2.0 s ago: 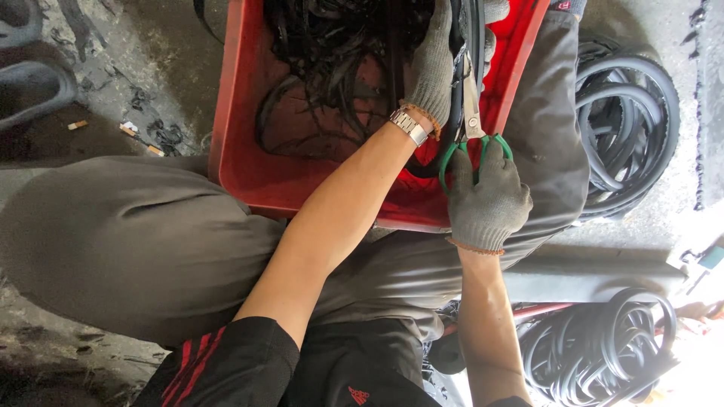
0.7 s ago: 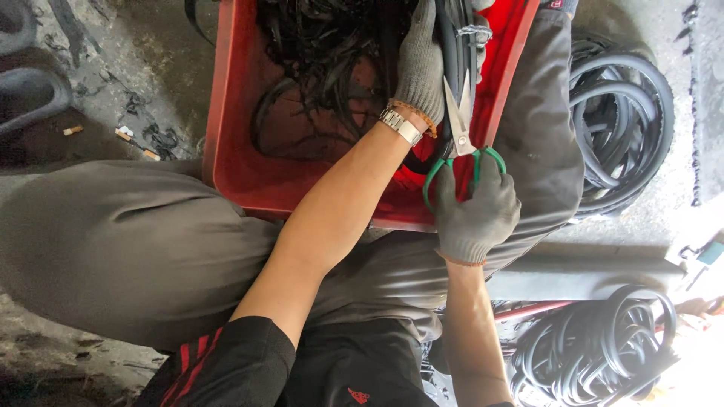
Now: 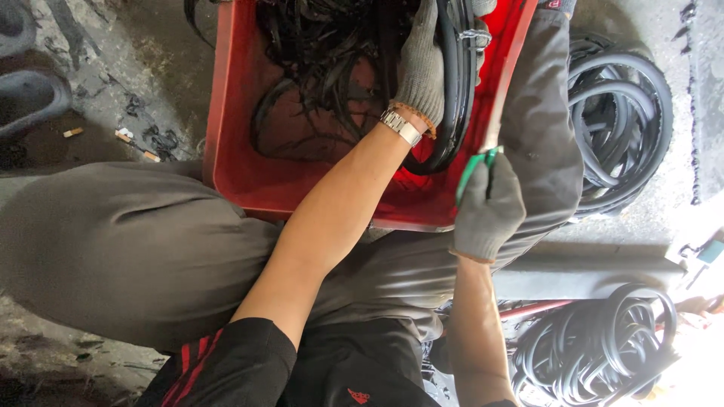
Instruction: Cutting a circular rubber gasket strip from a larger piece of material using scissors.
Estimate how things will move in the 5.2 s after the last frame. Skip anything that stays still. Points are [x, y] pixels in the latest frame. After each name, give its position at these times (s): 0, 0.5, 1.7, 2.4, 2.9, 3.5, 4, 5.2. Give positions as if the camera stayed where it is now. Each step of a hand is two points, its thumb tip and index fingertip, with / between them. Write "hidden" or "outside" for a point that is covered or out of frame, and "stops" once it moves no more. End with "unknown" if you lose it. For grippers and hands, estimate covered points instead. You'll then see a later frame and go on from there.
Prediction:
green-handled scissors: [490, 147] [460, 155] [468, 155] [497, 88] [496, 28] outside [473, 141] [471, 130]
black rubber gasket ring: [456, 62] [436, 62] [459, 48] [469, 42] [468, 45] [478, 41] [464, 42] [462, 42]
left hand: outside/[469, 19] outside outside/[483, 12] [453, 5]/[476, 0] [458, 0]/[483, 2] outside outside/[485, 10] outside/[480, 12]
right hand: [473, 164]/[489, 152] [456, 178]/[477, 157] [457, 181]/[482, 163] [475, 107]/[499, 111] [515, 55]/[520, 70] [610, 2]/outside [462, 165]/[497, 147] [454, 154]/[488, 142]

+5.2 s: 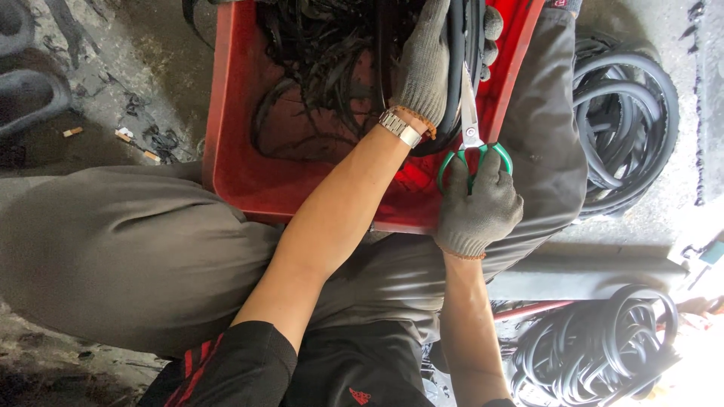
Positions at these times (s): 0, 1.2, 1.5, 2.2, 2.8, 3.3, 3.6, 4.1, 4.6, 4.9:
green-handled scissors: [471, 135] [476, 135] [468, 142] [475, 125] [478, 113] [483, 99] [487, 87] [496, 65] [466, 113] [474, 133]
black rubber gasket ring: [462, 45] [465, 45] [465, 44] [466, 45] [465, 46] [466, 48] [466, 48] [471, 48] [435, 49] [454, 42]
left hand: outside/[479, 14] outside/[487, 7] outside/[485, 13] outside/[489, 14] [458, 13]/[484, 25] outside/[484, 16] [456, 1]/[492, 7] [456, 10]/[485, 17] outside outside
right hand: [453, 158]/[487, 147] [460, 157]/[491, 148] [449, 167]/[480, 164] [458, 149]/[487, 147] [461, 140]/[492, 137] [466, 126]/[497, 125] [471, 116]/[505, 107] [485, 100]/[513, 89] [470, 137]/[475, 125] [470, 163]/[482, 144]

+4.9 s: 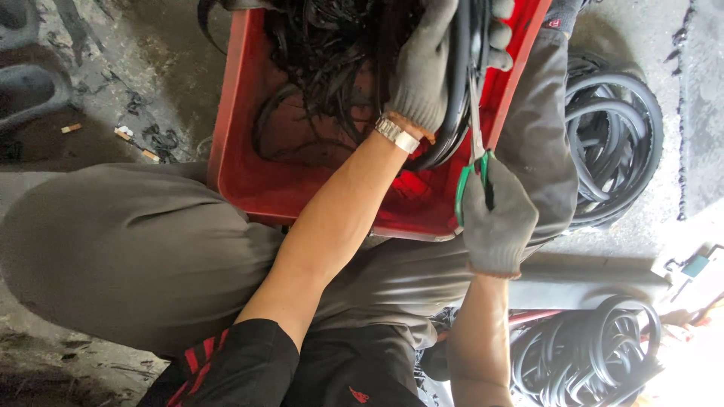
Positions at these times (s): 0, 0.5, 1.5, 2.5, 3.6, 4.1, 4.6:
green-handled scissors: [477, 145] [463, 154] [467, 130] [450, 140] [438, 140] [428, 122] [460, 142]
black rubber gasket ring: [463, 59] [468, 58] [459, 60] [447, 59] [423, 53] [413, 50] [444, 58]
left hand: outside [454, 8]/[483, 6] [445, 8]/[477, 6] [425, 4]/[448, 9] outside outside/[437, 0] outside
right hand: [473, 173]/[485, 156] [447, 177]/[478, 164] [449, 155]/[472, 151] [428, 160]/[468, 153] [425, 161]/[460, 144] [412, 142]/[437, 141] [452, 162]/[478, 145]

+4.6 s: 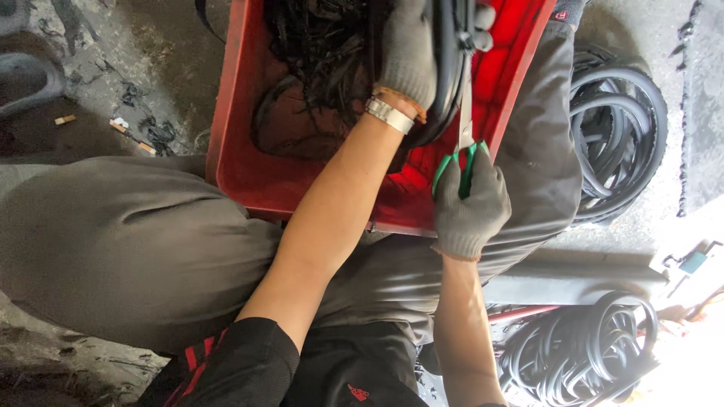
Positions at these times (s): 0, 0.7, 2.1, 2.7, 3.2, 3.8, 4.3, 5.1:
green-handled scissors: [465, 136] [472, 151] [476, 127] [483, 111] [487, 95] [498, 63] [560, 81] [468, 136]
black rubber gasket ring: [449, 47] [468, 56] [469, 54] [468, 54] [469, 56] [475, 54] [464, 61] [462, 58]
left hand: outside outside/[488, 6] outside/[493, 9] outside/[494, 10] [464, 1]/[491, 23] [467, 2]/[498, 10] outside/[481, 23] [442, 2]/outside
right hand: [455, 157]/[483, 139] [455, 175]/[483, 165] [460, 150]/[483, 154] [467, 135]/[500, 129] [471, 122]/[500, 121] [481, 96]/[508, 88] [570, 86]/[539, 84] [450, 159]/[489, 148]

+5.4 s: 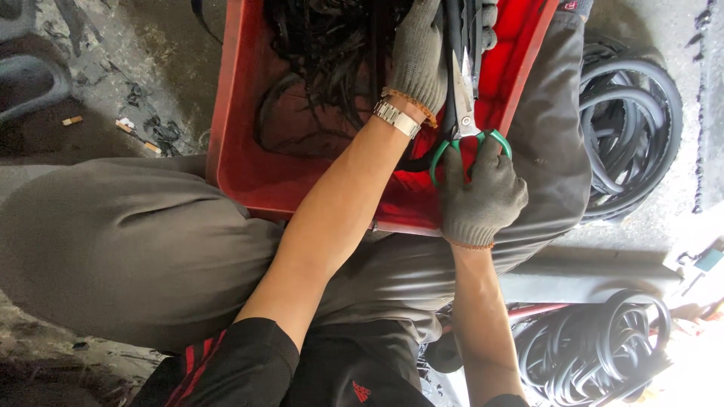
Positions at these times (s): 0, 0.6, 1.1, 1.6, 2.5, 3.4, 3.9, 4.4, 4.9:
green-handled scissors: [466, 123] [494, 129] [451, 122] [456, 119] [469, 120] [469, 129] [476, 134] [473, 138] [472, 131]
black rubber gasket ring: [456, 51] [460, 58] [441, 45] [440, 51] [459, 55] [451, 59] [474, 42] [477, 52] [478, 54]
left hand: outside outside outside outside outside outside/[461, 5] outside/[484, 13] [467, 1]/[489, 33] [470, 5]/[484, 41]
right hand: [445, 146]/[478, 148] [474, 152]/[503, 135] [435, 146]/[465, 138] [445, 143]/[467, 143] [450, 143]/[483, 138] [458, 153]/[488, 138] [454, 158]/[485, 155] [452, 161]/[480, 164] [452, 154]/[478, 159]

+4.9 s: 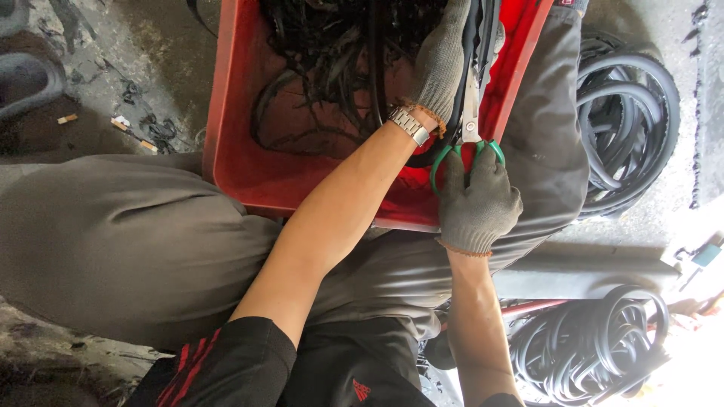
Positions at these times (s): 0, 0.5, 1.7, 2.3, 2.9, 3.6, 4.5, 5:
green-handled scissors: [469, 129] [474, 119] [492, 86] [505, 59] [491, 85] [513, 145] [469, 170] [481, 162]
black rubber gasket ring: [475, 51] [477, 46] [477, 57] [481, 60] [456, 59] [497, 42] [493, 46] [492, 47]
left hand: [466, 1]/[481, 37] [463, 6]/[477, 41] [469, 9]/[491, 41] [472, 14]/[495, 32] outside/[482, 16] outside/[515, 1] outside/[521, 20] outside/[517, 14]
right hand: [449, 152]/[476, 157] [453, 145]/[480, 153] [476, 112]/[496, 114] [498, 90]/[522, 117] [501, 102]/[497, 111] [500, 171]/[509, 156] [464, 191]/[481, 176] [475, 183]/[487, 171]

